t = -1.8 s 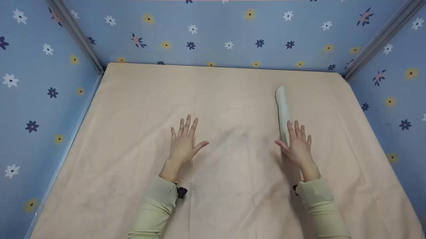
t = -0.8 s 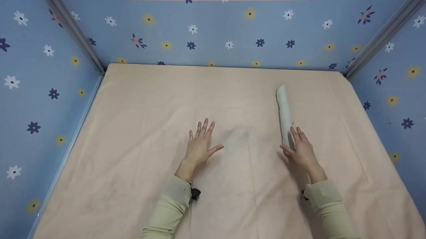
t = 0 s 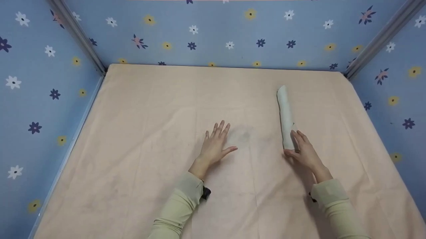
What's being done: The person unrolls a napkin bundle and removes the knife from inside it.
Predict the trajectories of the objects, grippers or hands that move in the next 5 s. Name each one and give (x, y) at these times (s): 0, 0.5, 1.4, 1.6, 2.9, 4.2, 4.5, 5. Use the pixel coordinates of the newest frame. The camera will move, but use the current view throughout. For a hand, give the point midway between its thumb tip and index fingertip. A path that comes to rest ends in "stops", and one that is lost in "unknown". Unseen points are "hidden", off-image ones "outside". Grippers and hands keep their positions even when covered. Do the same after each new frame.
right hand: (283, 138) (283, 138) (283, 137) (283, 137) (286, 135) (292, 132) stops

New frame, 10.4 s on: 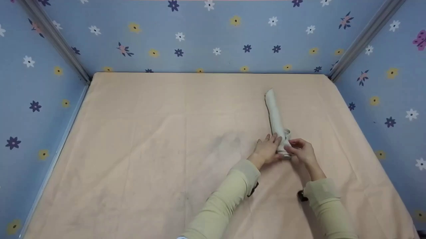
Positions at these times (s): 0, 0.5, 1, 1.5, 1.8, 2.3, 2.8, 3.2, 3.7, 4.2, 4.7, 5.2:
right hand: (282, 141) (285, 140) (291, 138) (294, 138) (296, 139) (299, 138) (302, 137) (298, 138) (294, 138) (295, 137) (299, 136) (301, 137)

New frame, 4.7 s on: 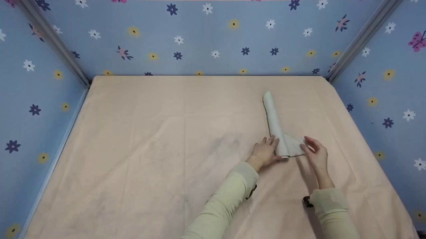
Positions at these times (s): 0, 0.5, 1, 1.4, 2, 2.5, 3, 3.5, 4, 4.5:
right hand: (298, 138) (299, 139) (302, 139) (298, 138) (288, 139) (287, 142) (286, 144) unknown

